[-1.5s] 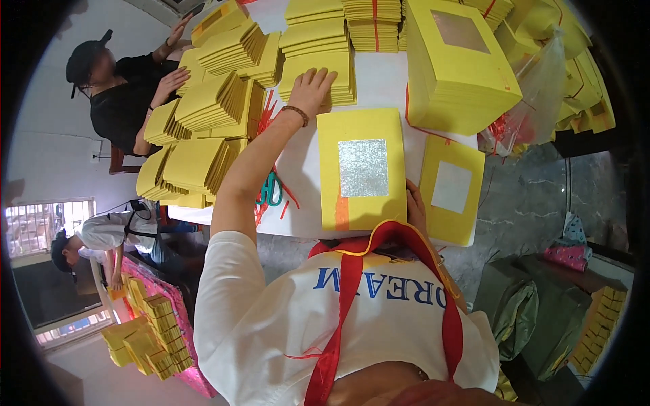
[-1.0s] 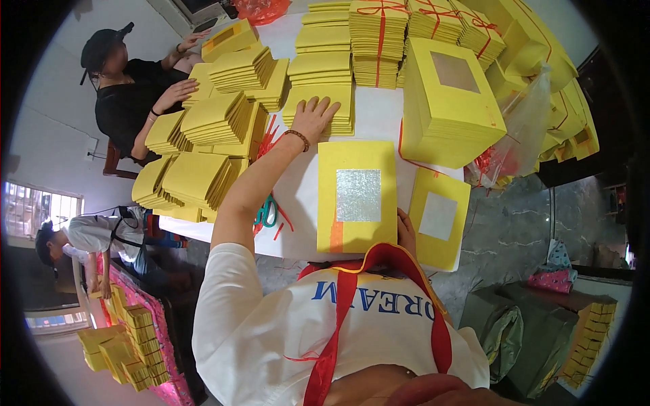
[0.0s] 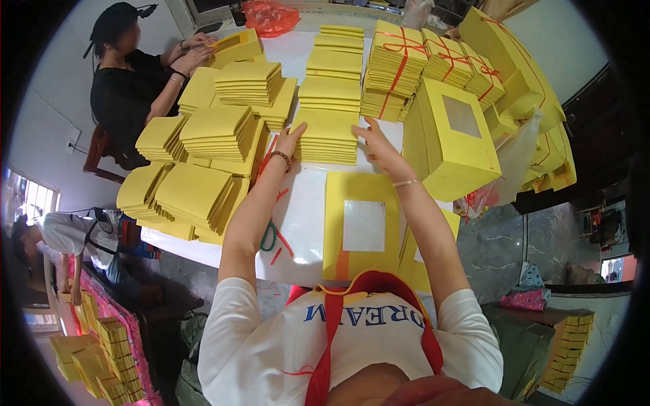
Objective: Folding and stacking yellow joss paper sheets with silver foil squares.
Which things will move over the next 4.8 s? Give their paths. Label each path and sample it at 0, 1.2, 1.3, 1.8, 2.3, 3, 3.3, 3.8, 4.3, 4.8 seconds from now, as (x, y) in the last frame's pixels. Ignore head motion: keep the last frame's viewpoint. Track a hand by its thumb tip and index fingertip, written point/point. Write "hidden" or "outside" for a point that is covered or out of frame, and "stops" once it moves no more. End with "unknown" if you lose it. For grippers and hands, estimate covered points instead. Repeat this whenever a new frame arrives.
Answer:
stack of folded yellow joss paper: (327, 135) (329, 136) (327, 137) (328, 139) (318, 141) (339, 130) (337, 151) (334, 129) (342, 138) (341, 119)
left hand: (301, 123)/(292, 125) (314, 138)/(314, 138) (312, 140)/(311, 142) (313, 139)/(317, 142) (289, 144)/(299, 119) (323, 144)/(312, 108) (329, 171)/(322, 136) (315, 145)/(292, 110) (331, 162)/(315, 119) (331, 134)/(310, 106)
right hand: (354, 124)/(363, 117) (345, 139)/(358, 132) (343, 139)/(355, 131) (344, 139)/(359, 132) (366, 103)/(338, 115) (358, 142)/(351, 95) (357, 163)/(345, 125) (351, 145)/(354, 111) (347, 150)/(355, 117) (349, 112)/(351, 96)

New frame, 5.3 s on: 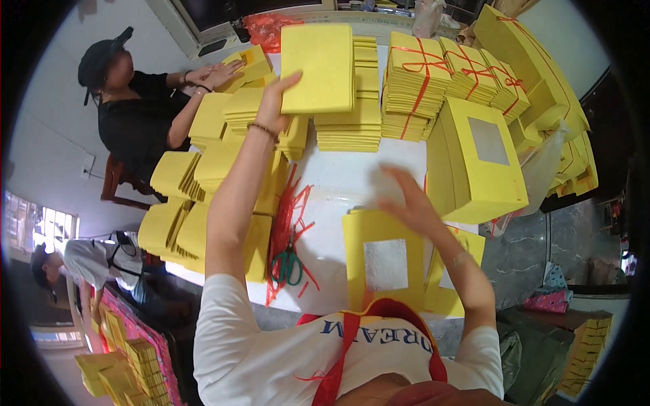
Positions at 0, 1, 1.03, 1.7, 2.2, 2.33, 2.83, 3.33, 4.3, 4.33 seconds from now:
stack of folded yellow joss paper: (317, 69) (353, 43) (354, 44) (357, 45) (354, 39) stops
left hand: (299, 74)/(305, 70) (344, 40)/(348, 44) (344, 40)/(348, 44) (346, 39)/(349, 42) (345, 32)/(331, 38) (349, 28)/(329, 36) (347, 39)/(334, 37) (338, 38)/(335, 42) (343, 53)/(332, 47) (347, 60)/(337, 52)
right hand: (376, 205)/(383, 171) (373, 298)/(383, 272) (373, 299)/(383, 272) (373, 300)/(382, 275) (373, 300)/(381, 271) (374, 298)/(383, 270) (373, 298)/(382, 271) (373, 299)/(382, 271) (371, 293)/(382, 258) (371, 292)/(383, 256)

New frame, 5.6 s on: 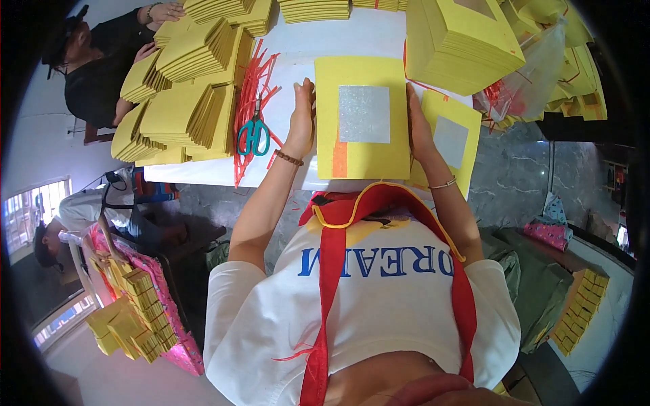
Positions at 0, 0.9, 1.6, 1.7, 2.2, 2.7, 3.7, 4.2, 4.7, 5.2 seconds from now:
stack of flat yellow sheets with silver foil: (363, 117) (368, 121) (368, 117) (368, 118) (365, 124) (365, 123) (363, 133) stops
left hand: (302, 82)/(313, 82) (317, 104)/(324, 88) (309, 94)/(320, 80) (304, 96)/(318, 83) (308, 136)/(314, 114) (354, 179)/(323, 129) (340, 179)/(341, 153) (337, 162)/(337, 157) (335, 161)/(335, 157) (333, 157)/(332, 156)
right hand: (413, 94)/(403, 84) (413, 108)/(396, 98) (418, 102)/(403, 85) (421, 104)/(405, 87) (415, 145)/(417, 116) (403, 158)/(412, 123) (389, 176)/(386, 155) (397, 170)/(397, 143) stops

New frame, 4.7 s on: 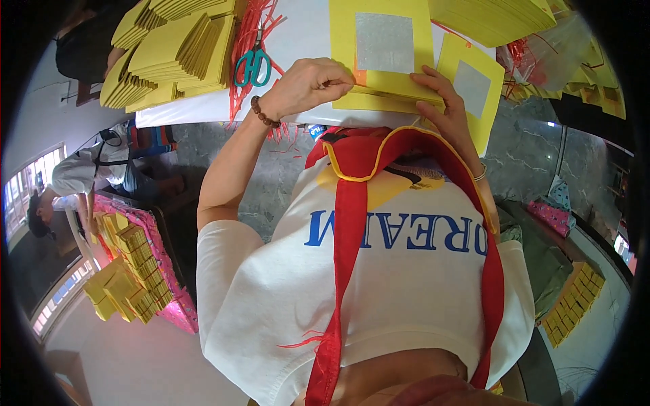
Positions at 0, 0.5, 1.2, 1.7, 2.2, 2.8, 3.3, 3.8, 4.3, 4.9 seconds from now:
thin bunch of yellow sheets with silver foil: (384, 45) (384, 44) (383, 43) (384, 43) (383, 43) (384, 41) (382, 72) (383, 65) (413, 49) (417, 38)
left hand: (346, 88)/(346, 85) (343, 85)/(343, 85) (344, 74)/(348, 76) (341, 78)/(344, 82) (341, 79)/(346, 82) (335, 77)/(349, 56) (337, 101)/(353, 89) (346, 100)/(352, 88) (377, 70)/(380, 22) (347, 20)/outside
right hand: (415, 105)/(416, 79) (417, 106)/(418, 76) (419, 88)/(421, 68) (419, 89)/(420, 70) (420, 93)/(421, 70) (423, 87)/(422, 68) (414, 110)/(411, 92) (429, 96)/(438, 70) (457, 83)/(456, 65) (465, 69)/(463, 54)

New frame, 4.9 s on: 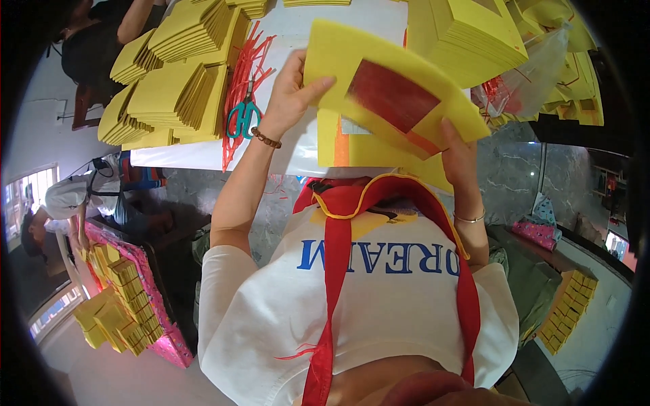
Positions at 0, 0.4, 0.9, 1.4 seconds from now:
thin bunch of yellow sheets with silver foil: (393, 95) (382, 77) (376, 123) (364, 118)
left hand: (331, 82)/(323, 53) (346, 117)/(372, 96) (338, 150)/(352, 140) (329, 150)/(332, 140)
right hand: (437, 120)/(436, 104) (426, 110)/(411, 100) (402, 154)/(404, 139) (398, 153)/(395, 138)

